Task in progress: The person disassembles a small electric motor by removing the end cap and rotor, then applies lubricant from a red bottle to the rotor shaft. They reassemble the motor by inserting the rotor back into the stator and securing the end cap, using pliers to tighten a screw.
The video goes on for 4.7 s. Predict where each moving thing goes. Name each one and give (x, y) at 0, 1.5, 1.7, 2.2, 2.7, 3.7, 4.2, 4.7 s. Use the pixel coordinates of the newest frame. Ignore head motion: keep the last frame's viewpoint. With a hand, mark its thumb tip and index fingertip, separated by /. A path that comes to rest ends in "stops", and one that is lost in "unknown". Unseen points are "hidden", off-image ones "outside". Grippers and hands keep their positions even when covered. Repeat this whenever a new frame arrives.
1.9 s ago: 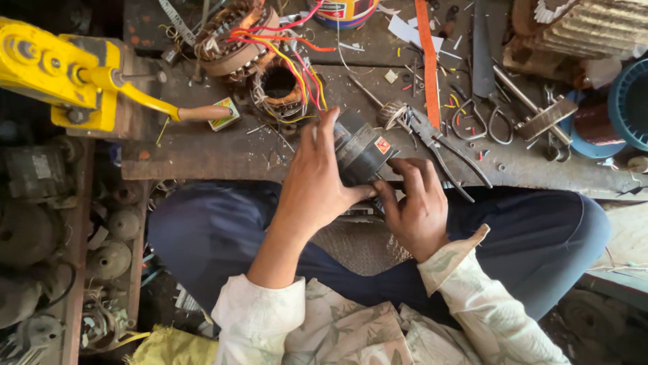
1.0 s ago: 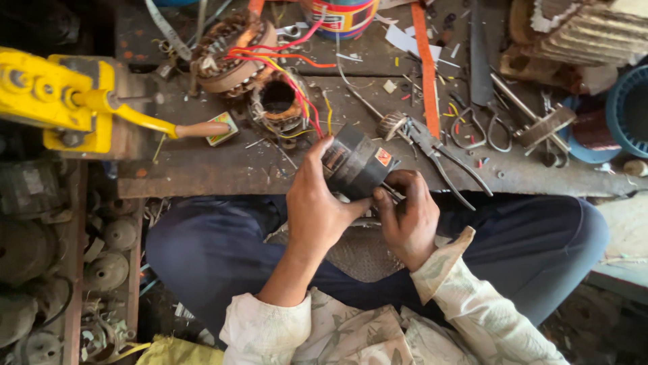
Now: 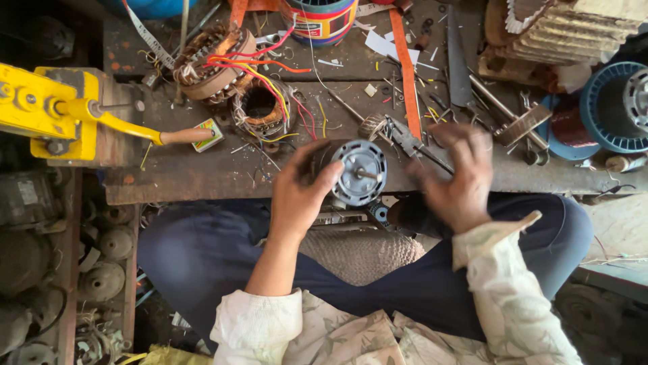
motor stator with copper windings in black housing: (329, 165) (338, 169) (348, 165) (347, 166) (355, 161) stops
black vented motor end cap: (356, 171) (369, 157) (430, 125) (451, 137) (462, 134) stops
silver rotor with long steel shaft: hidden hidden (346, 164) (347, 164) (356, 160) (354, 157) (365, 166) (364, 166)
left hand: (339, 165)/(329, 140) (371, 189)/(323, 139) (380, 194)/(320, 140) (379, 198)/(320, 139) (373, 185)/(329, 138) (333, 171)/(319, 134) (373, 169)/(375, 158) (366, 168)/(370, 157)
right hand: (408, 162)/(431, 128) (351, 209)/(385, 106) (397, 170)/(458, 89) (422, 153)/(467, 104) (485, 119)/(512, 99) (477, 287)/(488, 270) (514, 176)/(537, 158) (380, 207)/(404, 140)

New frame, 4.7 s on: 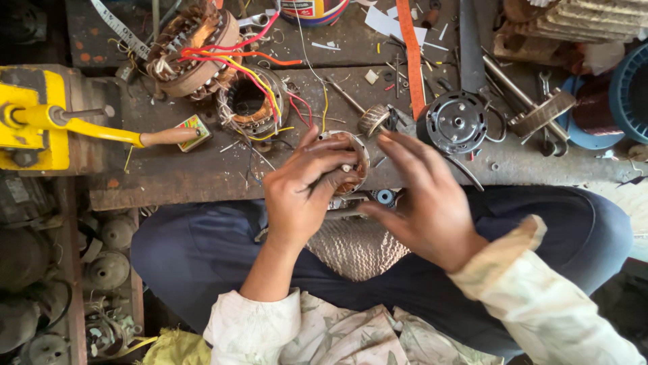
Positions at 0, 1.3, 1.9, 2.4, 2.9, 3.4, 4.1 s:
silver rotor with long steel shaft: (344, 168) (337, 168) (339, 170) (347, 172) (323, 173) (333, 195) (267, 173)
left hand: (348, 169)/(351, 157) (362, 174)/(333, 159) (350, 166)/(346, 157) (329, 173)/(321, 168) (248, 162)/(249, 152) (304, 200)/(320, 171) (242, 180)/(255, 154)
right hand: (366, 209)/(387, 137) (338, 202)/(364, 121) (334, 203)/(366, 115) (334, 204)/(372, 114) (358, 201)/(373, 172) (365, 208)/(377, 187) (461, 28)/(454, 18)

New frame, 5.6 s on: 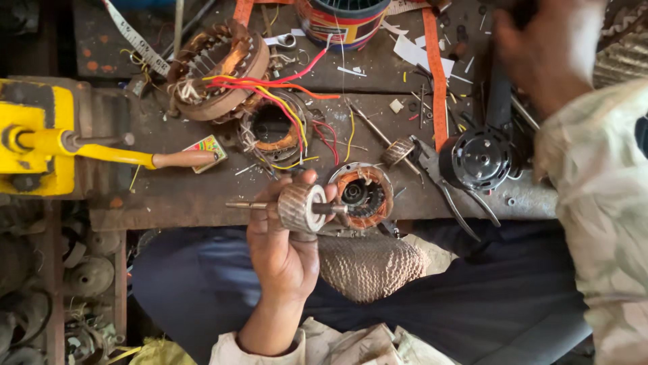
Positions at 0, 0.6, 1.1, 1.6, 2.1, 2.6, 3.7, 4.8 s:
silver rotor with long steel shaft: (302, 208) (341, 229) (354, 242) (362, 240) (343, 234) (328, 224) (329, 219) (336, 225)
left hand: (272, 212)/(285, 182) (315, 248)/(320, 211) (328, 259)/(331, 222) (333, 252)/(338, 217) (315, 241)/(326, 207) (300, 226)/(313, 195) (302, 227)/(311, 198) (309, 234)/(318, 204)
right hand: (498, 24)/(508, 12) (394, 242)/(413, 239) (399, 253)/(416, 231) (387, 260)/(400, 233) (505, 89)/(512, 74) (465, 26)/(467, 16) (505, 33)/(508, 23) (384, 243)/(387, 224)

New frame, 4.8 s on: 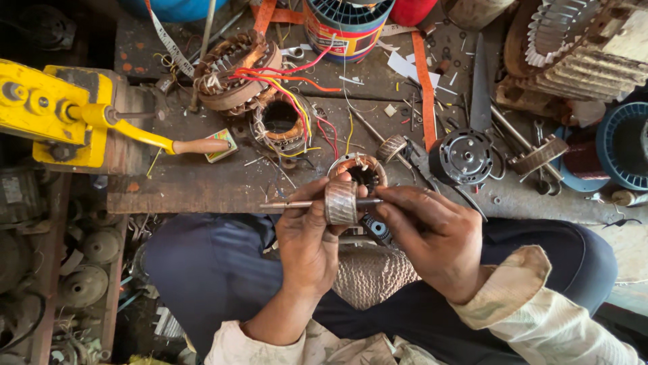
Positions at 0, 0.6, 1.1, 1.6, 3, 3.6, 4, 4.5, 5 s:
motor stator with copper windings in black housing: (357, 178) (357, 178) (357, 178) (357, 178) (339, 202) (342, 209) (342, 214) stops
silver rotor with long steel shaft: (340, 203) (300, 206) (242, 191) (245, 168) (252, 176) stops
red metal lubricant bottle: (412, 9) (412, 9) (412, 9) (412, 9) (520, 27) (428, 195) (410, 199) (405, 195) (405, 194)
left hand: (317, 205)/(326, 181) (281, 196)/(289, 183) (229, 173)/(237, 185) (223, 151)/(234, 179) (368, 244)/(322, 178) (316, 246)/(348, 194) (325, 247)/(351, 200) (329, 245)/(348, 200) (334, 242)/(345, 201)
right hand: (384, 212)/(386, 194) (408, 184)/(405, 166) (402, 189)/(398, 177) (406, 179)/(405, 167) (502, 43)/outside (413, 212)/(433, 187) (390, 215)/(391, 200) (385, 213)/(380, 202) (397, 209)/(379, 203)

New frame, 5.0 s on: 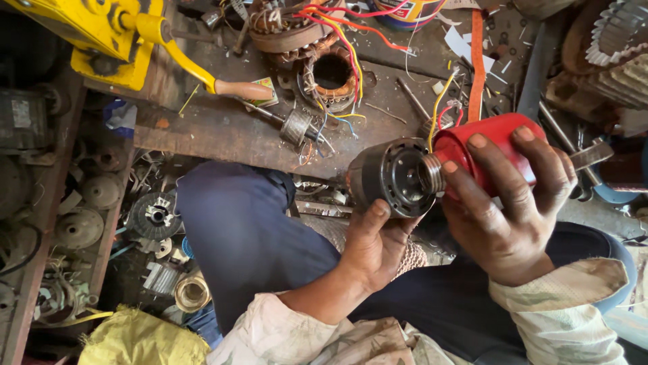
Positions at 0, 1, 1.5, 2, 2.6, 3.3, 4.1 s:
motor stator with copper windings in black housing: (391, 179) (390, 179) (393, 178) (371, 179) (395, 175) (399, 161) (399, 161)
silver rotor with long steel shaft: (296, 128) (296, 128) (296, 128) (296, 128) (296, 128) (296, 128) (318, 190)
red metal lubricant bottle: (486, 157) (481, 159) (512, 132) (517, 30) (485, 31) stops
left hand: (381, 206)/(389, 170) (382, 205)/(390, 169) (382, 210)/(387, 171) (399, 221)/(345, 152) (393, 200)/(399, 168) (322, 167)/(301, 153) (316, 209)/(296, 184)
right hand: (456, 180)/(449, 166) (451, 182)/(441, 167) (477, 175)/(554, 109) (491, 56)/(555, 10) (467, 59)/(520, 7) (533, 109)/(594, 68) (490, 165)/(511, 143)

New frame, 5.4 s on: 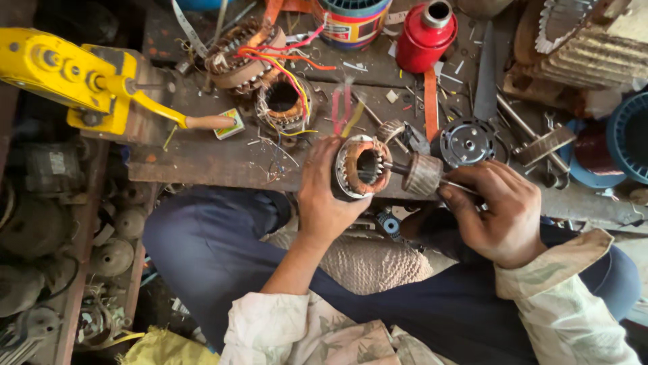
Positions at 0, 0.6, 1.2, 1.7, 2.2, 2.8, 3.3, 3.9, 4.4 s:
motor stator with copper windings in black housing: (359, 167) (372, 174) (365, 174) stops
silver rotor with long steel shaft: (422, 175) (392, 183) (379, 180) (372, 167) (367, 164) stops
left hand: (368, 188)/(336, 140) (365, 201)/(364, 158) (369, 190)/(350, 154) (384, 196)/(346, 143) stops
right hand: (447, 187)/(454, 178) (411, 193)/(420, 186) (387, 193)/(391, 180) (398, 181)/(388, 154) (391, 169)/(382, 164) (399, 171)/(385, 164) (385, 172)/(378, 156) stops

